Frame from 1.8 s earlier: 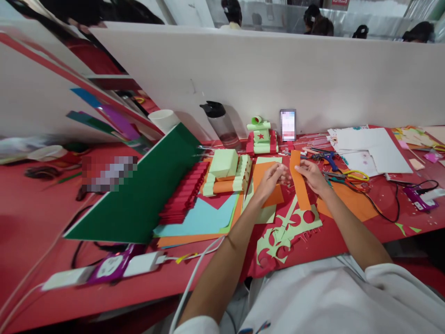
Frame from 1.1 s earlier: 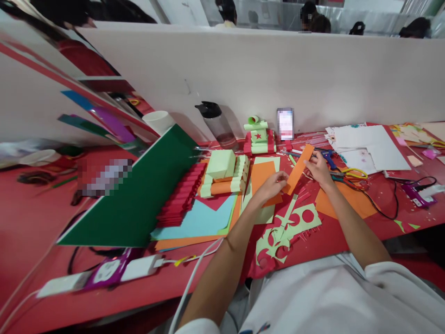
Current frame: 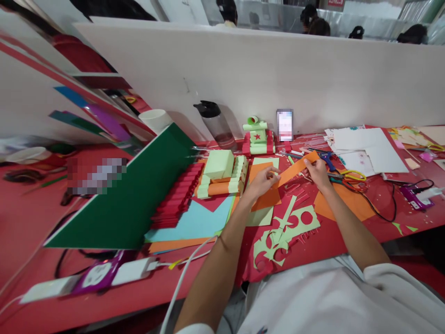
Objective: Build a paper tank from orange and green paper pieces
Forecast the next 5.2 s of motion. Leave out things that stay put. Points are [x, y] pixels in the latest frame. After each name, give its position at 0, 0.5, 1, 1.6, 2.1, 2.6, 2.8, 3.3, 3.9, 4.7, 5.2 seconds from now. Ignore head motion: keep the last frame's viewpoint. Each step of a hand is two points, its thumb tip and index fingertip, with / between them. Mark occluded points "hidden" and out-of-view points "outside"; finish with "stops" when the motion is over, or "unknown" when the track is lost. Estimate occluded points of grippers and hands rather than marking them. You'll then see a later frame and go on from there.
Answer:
narrow orange paper strip: [297, 169] [301, 179] [295, 183] [296, 203] stops
orange paper sheet: [264, 186] [264, 186] [264, 186] [271, 186] [274, 189] [274, 190] [274, 190] [275, 191] [275, 189] [276, 182] [291, 195]
light green paper sheet: [261, 214] [261, 214] [261, 214] [261, 214] [271, 214] [264, 205] stops
left hand: [280, 176]/[279, 174] [278, 182]/[268, 171] [275, 183]/[266, 169] [273, 181]/[271, 173] [271, 177]/[269, 176] [268, 178]/[267, 173] [270, 177]/[265, 168] [272, 173]/[265, 163] [267, 173]/[266, 166] [260, 161]/[261, 158] [280, 170]/[281, 167]
right hand: [303, 159]/[303, 159] [300, 168]/[298, 158] [296, 170]/[293, 160] [288, 175]/[283, 170] [282, 184]/[273, 177] [279, 184]/[273, 177] [280, 188]/[275, 185] [279, 189]/[277, 187] [279, 189]/[276, 186] [281, 178]/[283, 164] [289, 173]/[286, 167]

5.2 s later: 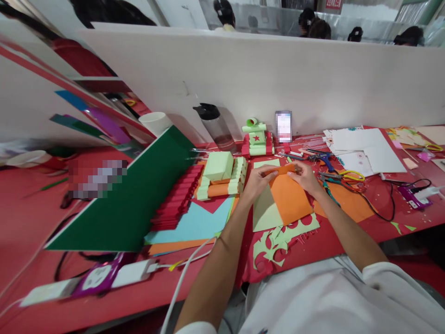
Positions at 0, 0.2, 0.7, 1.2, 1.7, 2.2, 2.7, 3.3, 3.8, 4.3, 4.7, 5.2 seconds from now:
orange paper sheet: [289, 195] [292, 193] [285, 188] [286, 188] [283, 182] [283, 177] [283, 175] [283, 174] [282, 170] stops
right hand: [287, 174]/[285, 167] [292, 172]/[289, 171] [288, 176]/[285, 162] [291, 172]/[288, 168] [289, 174]/[286, 164] [289, 173]/[288, 167] [287, 175]/[284, 169] [285, 177]/[281, 168] [287, 172]/[285, 164] [290, 170]/[289, 166] [290, 171]/[290, 161] [296, 162]/[293, 160]

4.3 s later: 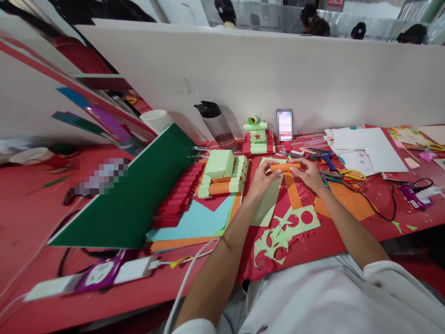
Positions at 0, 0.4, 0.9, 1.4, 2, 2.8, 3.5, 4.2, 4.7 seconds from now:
orange paper sheet: [285, 168] [285, 168] [284, 166] [286, 172] [281, 170] [250, 164] [278, 178] [301, 184] [299, 177]
light green paper box: [220, 163] [220, 163] [220, 163] [220, 163] [220, 163] [234, 165] [245, 166] [260, 145] [254, 150]
tank base of orange rolls with green tracks: [223, 183] [223, 183] [223, 183] [223, 183] [223, 183] [244, 179] [266, 176] [270, 175] [270, 175]
left hand: [284, 169]/[279, 165] [285, 172]/[281, 168] [284, 170]/[281, 166] [283, 174]/[281, 168] [199, 159]/[203, 164] unknown
right hand: [291, 169]/[290, 164] [292, 170]/[292, 160] [297, 161]/[294, 159] [296, 172]/[294, 170] [289, 173]/[288, 169] [257, 172]/[259, 167] [291, 180]/[289, 175] [315, 187]/[306, 184] [312, 183]/[304, 175]

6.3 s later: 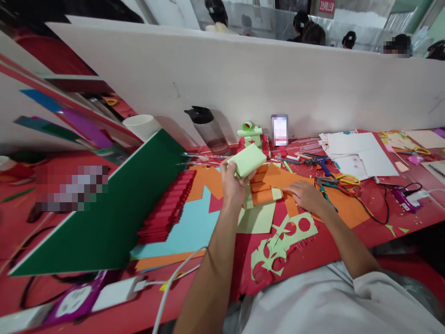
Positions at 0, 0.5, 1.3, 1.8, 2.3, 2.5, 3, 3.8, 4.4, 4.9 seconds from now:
orange paper sheet: [285, 182] [285, 182] [286, 214] stops
light green paper box: [247, 161] [246, 161] [254, 162] [263, 164] [264, 169] [257, 164] [253, 161] stops
blue hot glue gun: [321, 162] [321, 162] [319, 164] [320, 163] [323, 148] [328, 141] [341, 136] [344, 118] [335, 115] [338, 121]
left hand: [234, 159]/[233, 163] [230, 160]/[231, 163] [234, 160]/[243, 159] [249, 162]/[249, 159] [250, 164]/[254, 162] [241, 162]/[244, 162] [242, 162]/[249, 157] [247, 163]/[251, 155] stops
right hand: [292, 193]/[280, 189] [294, 192]/[279, 181] [317, 167]/[319, 164] [322, 167]/[323, 162] [328, 156]/[329, 153] [329, 149]/[331, 146] [338, 145]/[342, 139] [345, 126]/[346, 119] [336, 123]/[337, 114] [330, 129]/[326, 136]

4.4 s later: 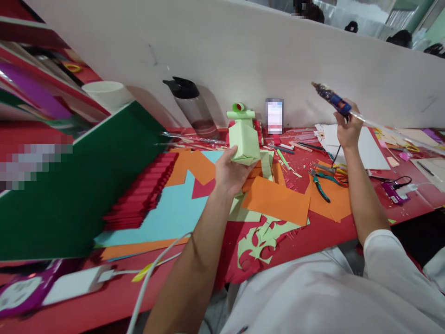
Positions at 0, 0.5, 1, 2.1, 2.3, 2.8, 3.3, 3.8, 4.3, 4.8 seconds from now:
light green paper box: [244, 142] [244, 144] [252, 151] [252, 152] [251, 150] [250, 150] [251, 151] [246, 148] [249, 149] [245, 149]
blue hot glue gun: [334, 101] [337, 107] [291, 133] [282, 138] [278, 142] [286, 135] [281, 137] [285, 133] stops
left hand: [237, 145]/[242, 138] [237, 145]/[245, 139] [242, 148]/[252, 145] [241, 147]/[251, 145] [238, 146]/[249, 143] [238, 147]/[249, 143] [239, 147]/[251, 144] [234, 146]/[247, 141] [236, 145]/[251, 142] [233, 145]/[246, 139]
right hand: [335, 109]/[336, 101] [328, 115]/[324, 124] [285, 137]/[285, 148] [275, 141]/[285, 148] [274, 146]/[284, 153] [281, 137]/[283, 149] [277, 138]/[283, 147] [282, 135]/[284, 148] stops

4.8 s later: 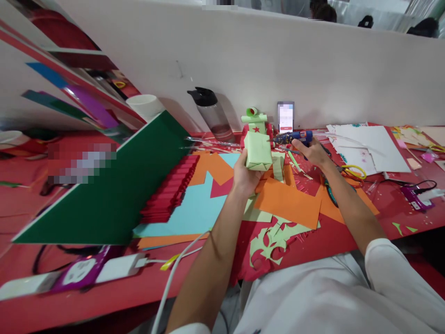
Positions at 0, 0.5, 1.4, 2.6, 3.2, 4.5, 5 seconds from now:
light green paper box: [258, 151] [260, 152] [267, 153] [259, 150] [255, 150] [256, 151] [262, 153]
blue hot glue gun: [296, 137] [294, 138] [296, 136] [287, 144] [284, 147] [312, 133] [310, 154]
left hand: [247, 148]/[258, 142] [248, 148]/[260, 143] [254, 150]/[262, 147] [247, 149]/[255, 143] [244, 148]/[253, 142] [256, 141]/[248, 134] [272, 149]/[261, 139]
right hand: [291, 140]/[297, 151] [289, 140]/[296, 150] [289, 137]/[295, 148] [284, 145]/[293, 154] [282, 150]/[290, 157] [311, 147]/[315, 149] [314, 167]/[320, 162]

